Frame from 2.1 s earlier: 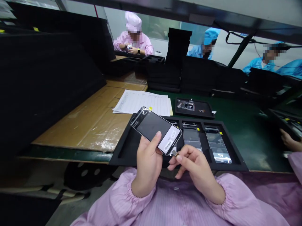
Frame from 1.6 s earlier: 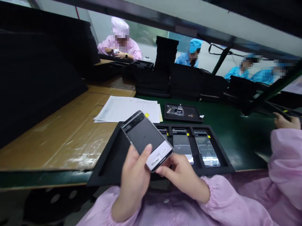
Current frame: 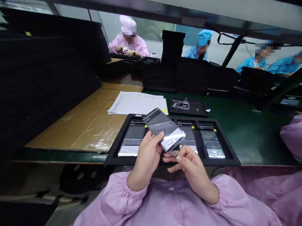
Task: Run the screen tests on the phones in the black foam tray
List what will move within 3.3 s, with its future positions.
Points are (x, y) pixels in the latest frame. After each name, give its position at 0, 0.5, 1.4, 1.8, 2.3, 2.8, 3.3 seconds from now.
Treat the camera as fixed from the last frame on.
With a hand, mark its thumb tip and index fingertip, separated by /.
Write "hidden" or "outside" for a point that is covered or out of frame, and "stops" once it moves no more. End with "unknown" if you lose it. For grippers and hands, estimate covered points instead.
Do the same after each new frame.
smartphone with yellow tab: (188, 137) (188, 137) (188, 137) (193, 137) (184, 120) (185, 120) (177, 124)
small SIM card tray: hidden hidden (197, 103) (200, 128) (200, 144) (195, 144) hidden
left hand: (167, 131)/(163, 128) (167, 133)/(162, 128) (184, 142)/(180, 128) (193, 135)/(188, 128) (186, 123)/(182, 120) (186, 122)/(180, 117) (181, 126)/(176, 123)
right hand: (176, 155)/(179, 161) (171, 152)/(173, 155) (197, 103)/(197, 104) (201, 130)/(201, 131) (200, 144)/(202, 150) (195, 144)/(197, 150) (186, 144)/(190, 150)

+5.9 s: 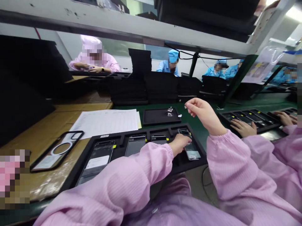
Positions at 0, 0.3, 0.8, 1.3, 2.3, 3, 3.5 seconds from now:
smartphone with yellow tab: hidden (178, 129) (162, 129) (158, 127) hidden (184, 145) (184, 145)
small SIM card tray: (185, 107) (199, 144) (176, 150) (172, 151) hidden hidden hidden
right hand: (184, 105)/(185, 108) (201, 144)/(199, 141) (177, 151)/(180, 157) (173, 152)/(177, 158) (161, 177)/(162, 181) (141, 182)/(141, 161) (148, 183)/(146, 158)

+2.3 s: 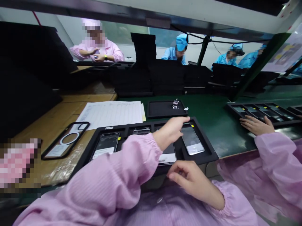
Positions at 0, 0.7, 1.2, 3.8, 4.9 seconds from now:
right hand: (166, 173)/(167, 176) (145, 175)/(145, 155) (152, 176)/(150, 152) (169, 148)/(183, 126) (168, 146)/(166, 135)

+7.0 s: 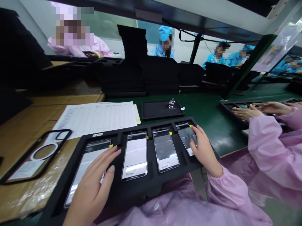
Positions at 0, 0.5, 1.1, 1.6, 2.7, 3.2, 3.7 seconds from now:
left hand: (113, 168)/(120, 153) (125, 171)/(131, 155) (131, 176)/(136, 159) (105, 180)/(109, 162) (87, 215)/(95, 188) unknown
right hand: (193, 139)/(191, 127) (189, 141)/(187, 132) (182, 147)/(177, 140) (189, 153)/(185, 141) (134, 189)/(120, 185) (204, 136)/(199, 129) (203, 144)/(196, 138)

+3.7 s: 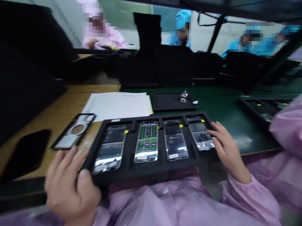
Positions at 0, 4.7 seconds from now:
left hand: (83, 170)/(78, 151) (126, 146)/(123, 164)
right hand: (214, 139)/(208, 133) (200, 146)/(192, 144)

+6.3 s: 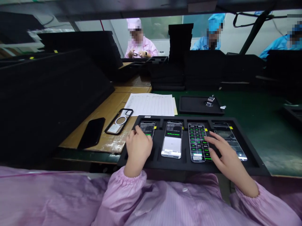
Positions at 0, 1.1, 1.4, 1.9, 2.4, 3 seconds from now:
smartphone with yellow tab: (145, 135) (146, 138) (144, 138) (169, 130) (156, 136) (147, 140)
small SIM card tray: hidden hidden hidden hidden (200, 161) (201, 150)
left hand: (143, 135)/(137, 128) (147, 116)/(148, 120) (146, 141)/(147, 128) (169, 127)/(164, 119) unknown
right hand: (211, 148)/(204, 140) (210, 148)/(204, 141) (208, 149)/(202, 144) (173, 164)/(170, 164) (198, 152)/(198, 160) (205, 150)/(205, 157)

